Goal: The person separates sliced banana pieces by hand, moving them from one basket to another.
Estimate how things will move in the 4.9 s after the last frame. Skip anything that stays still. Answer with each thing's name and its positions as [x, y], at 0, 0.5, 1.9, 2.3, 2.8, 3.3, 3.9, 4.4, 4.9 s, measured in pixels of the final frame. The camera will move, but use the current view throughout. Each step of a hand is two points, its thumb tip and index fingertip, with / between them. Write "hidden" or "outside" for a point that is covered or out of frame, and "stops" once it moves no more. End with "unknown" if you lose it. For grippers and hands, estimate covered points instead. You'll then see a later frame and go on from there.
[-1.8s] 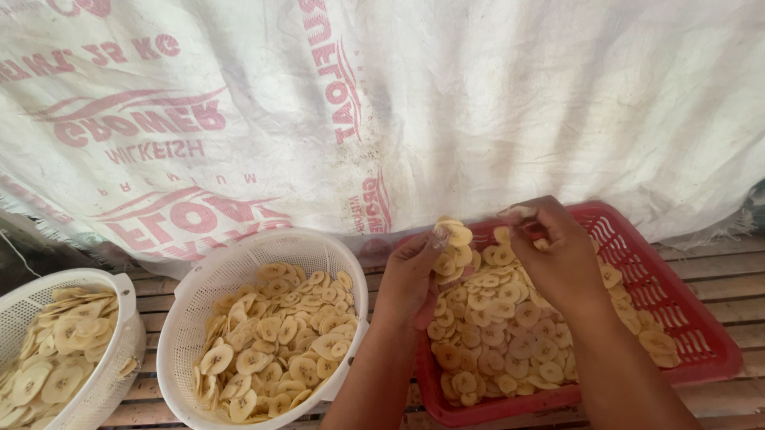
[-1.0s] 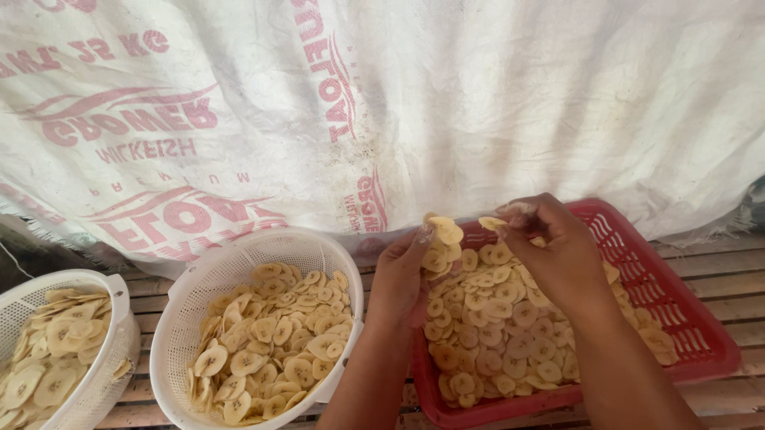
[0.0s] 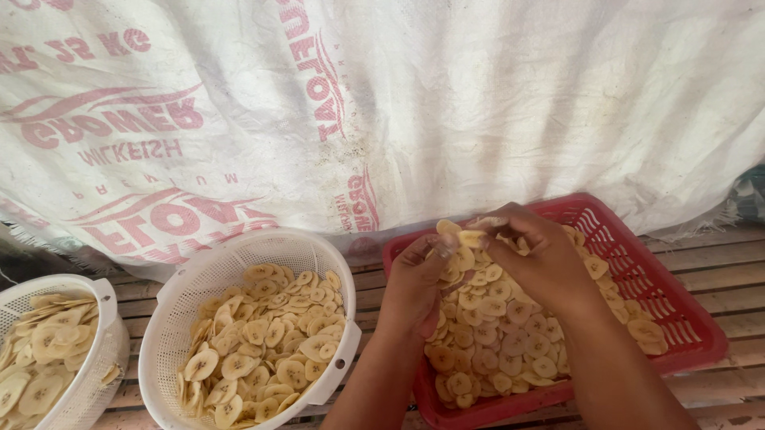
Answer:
bunch of banana slices: [455, 247] [443, 240] [441, 239] [450, 248] [441, 238] [441, 251] [462, 252] [462, 247] [448, 251]
left hand: [447, 237]/[458, 241] [432, 255]/[435, 210] [446, 252]/[441, 214] [446, 250]/[447, 214] [441, 248]/[442, 218] [435, 246]/[440, 225] [457, 246]/[467, 239] [455, 247]/[461, 245] [445, 250]/[457, 231]
right hand: [479, 243]/[471, 229] [454, 271]/[451, 241] [458, 259]/[455, 236] [485, 229]/[478, 217] [459, 260]/[463, 231] [495, 219]/[497, 211] [481, 231]/[477, 220] [489, 227]/[482, 222] [495, 220]/[493, 207]

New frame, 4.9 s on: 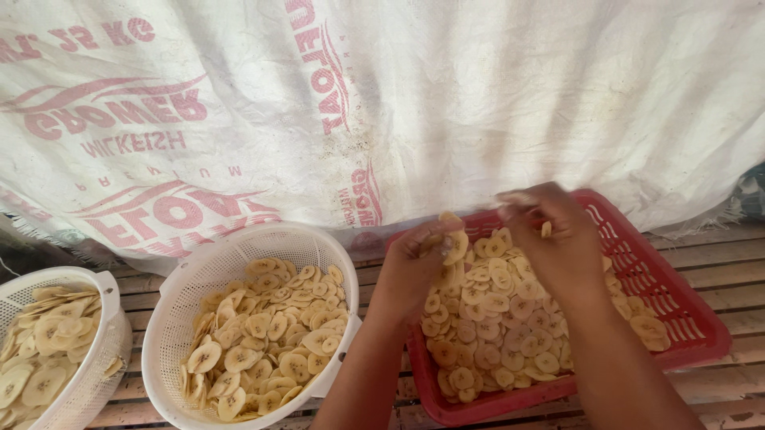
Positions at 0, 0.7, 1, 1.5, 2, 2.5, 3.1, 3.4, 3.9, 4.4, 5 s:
bunch of banana slices: [452, 246] [445, 245] [450, 245] [454, 250] [453, 250] [456, 253] [457, 255] [452, 256] [459, 260] [466, 243] [426, 227]
left hand: [449, 245]/[461, 225] [448, 254]/[454, 215] [451, 257]/[456, 211] [446, 252]/[456, 212] [448, 253]/[452, 207] [455, 244]/[464, 221] [453, 257]/[463, 223] [450, 246]/[462, 218] [459, 250]/[471, 229] [455, 243]/[456, 235] [419, 232]/[422, 226]
right hand: [501, 214]/[498, 201] [466, 257]/[465, 229] [471, 250]/[468, 222] [465, 248]/[468, 218] [481, 237]/[476, 220] [496, 230]/[489, 207] [493, 225]/[488, 206] [469, 253]/[458, 226] [485, 233]/[479, 209] [488, 235]/[482, 208] [461, 348]/[461, 343]

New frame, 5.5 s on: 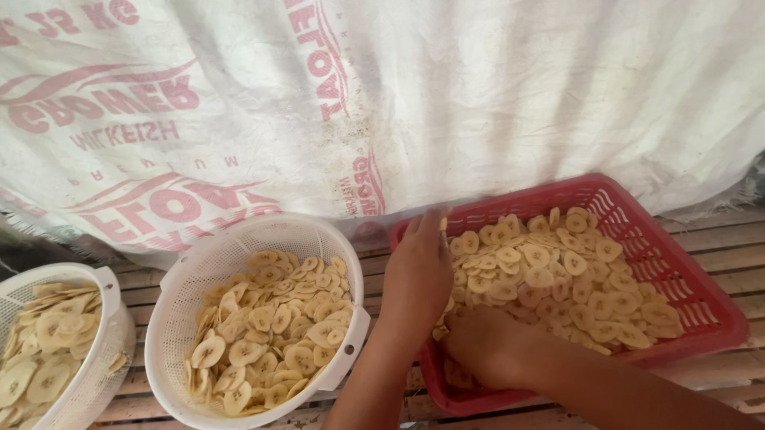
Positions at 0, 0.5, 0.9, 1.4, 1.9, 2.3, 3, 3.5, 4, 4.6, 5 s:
bunch of banana slices: [441, 227] [443, 234] [458, 245] [469, 242] [462, 238] [441, 236] [458, 237] [467, 229] [474, 224] [482, 227] [474, 235]
left hand: [441, 234]/[442, 212] [439, 234]/[450, 218] [471, 236]/[482, 232] [468, 236]/[481, 227] [473, 235]/[481, 225] [457, 238]/[458, 219] [460, 240]/[462, 219] [453, 239]/[458, 199] [460, 235]/[466, 201] [463, 232]/[474, 211] [453, 235]/[445, 215]
right hand: [469, 372]/[471, 368] [481, 356]/[484, 350] [506, 250]/[504, 224] [494, 242]/[489, 202] [487, 253]/[479, 204] [530, 230]/[517, 203] [530, 215]/[525, 208] [472, 258]/[463, 223] [512, 221]/[505, 205] [507, 232]/[505, 218] [537, 202]/[542, 198]

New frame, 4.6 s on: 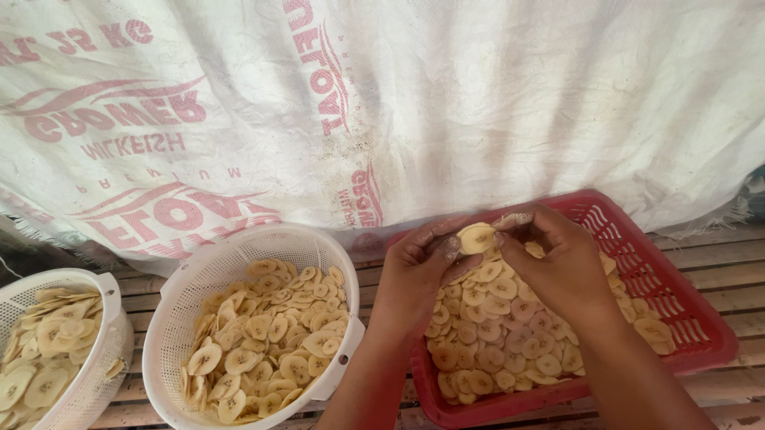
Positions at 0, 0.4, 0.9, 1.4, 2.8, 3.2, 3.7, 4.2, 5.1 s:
bunch of banana slices: [244, 331] [244, 331] [244, 331] [238, 338] [450, 264] [474, 296] [456, 284] [440, 285] [447, 260]
left hand: [458, 242]/[469, 222] [448, 244]/[441, 226] [411, 263]/[405, 228] [228, 321]/[229, 314] [437, 271]/[446, 235] [464, 298]/[478, 253] [448, 268]/[459, 251] [422, 261]/[444, 250] [447, 266]/[445, 240]
right hand: [501, 243]/[498, 229] [529, 214]/[534, 210] [533, 211]/[531, 202] [525, 213]/[521, 207] [472, 268]/[458, 249] [472, 251]/[471, 242] [477, 250]/[475, 233] [499, 232]/[498, 229] [472, 255]/[470, 233]

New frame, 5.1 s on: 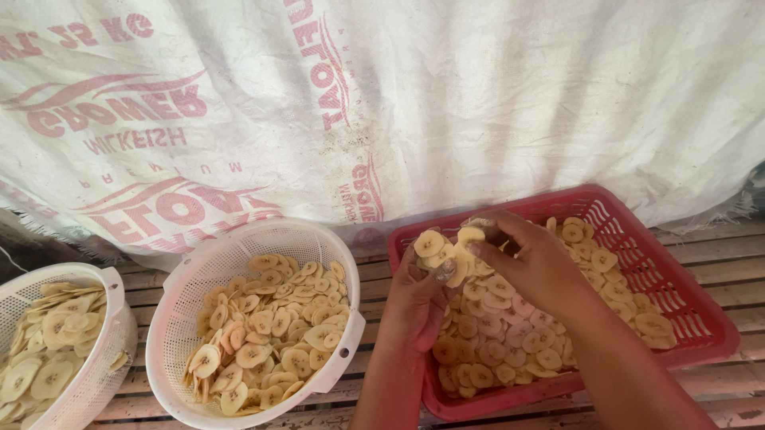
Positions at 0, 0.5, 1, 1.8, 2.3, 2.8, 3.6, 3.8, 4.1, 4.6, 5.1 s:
bunch of banana slices: [447, 254] [420, 254] [431, 255] [443, 260] [447, 258] [443, 260] [463, 282] [449, 264] [451, 263] [464, 267] [462, 268]
left hand: [447, 260]/[445, 234] [428, 253]/[412, 232] [442, 255]/[427, 231] [446, 264]/[437, 233] [452, 261]/[445, 232] [451, 260]/[443, 234] [449, 264]/[465, 250] [434, 270]/[438, 233] [444, 271]/[450, 234] [446, 264]/[459, 240] [454, 260]/[457, 249]
right hand: [473, 249]/[471, 226] [487, 237]/[477, 226] [461, 266]/[450, 240] [478, 249]/[465, 233] [471, 251]/[466, 235] [488, 236]/[490, 226] [484, 239]/[475, 229] [500, 221]/[497, 210] [460, 272]/[445, 253] [496, 233]/[485, 211] [470, 253]/[463, 241]

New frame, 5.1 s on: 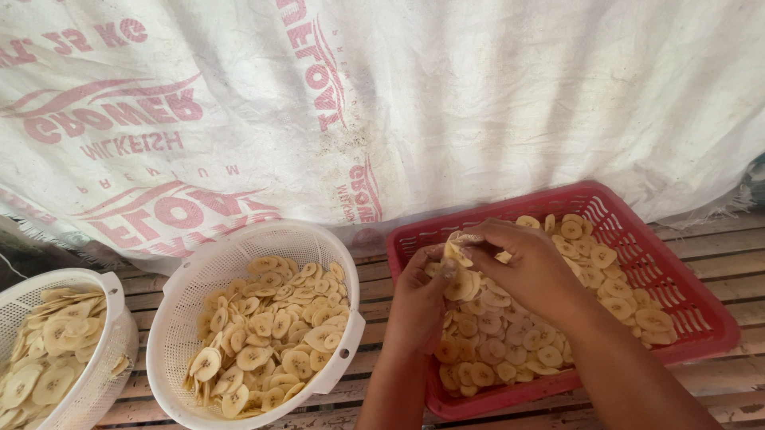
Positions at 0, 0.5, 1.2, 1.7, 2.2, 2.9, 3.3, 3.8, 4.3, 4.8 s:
bunch of banana slices: [459, 268] [461, 272] [446, 234] [454, 233] [460, 229] [450, 227] [444, 223] [443, 227] [443, 227] [465, 248]
left hand: [451, 260]/[454, 249] [447, 262]/[456, 248] [443, 246]/[441, 207] [460, 242]/[449, 207] [446, 245]/[448, 207] [441, 239]/[440, 200] [433, 237]/[434, 199] [452, 234]/[441, 202] [461, 236]/[448, 204] [486, 249]/[488, 236]
right hand: [466, 252]/[459, 240] [476, 247]/[469, 222] [464, 269]/[459, 239] [483, 244]/[472, 236] [506, 223]/[497, 210] [486, 245]/[473, 225] [511, 218]/[506, 198] [487, 244]/[478, 224] [528, 207]/[529, 201] [491, 239]/[486, 223]

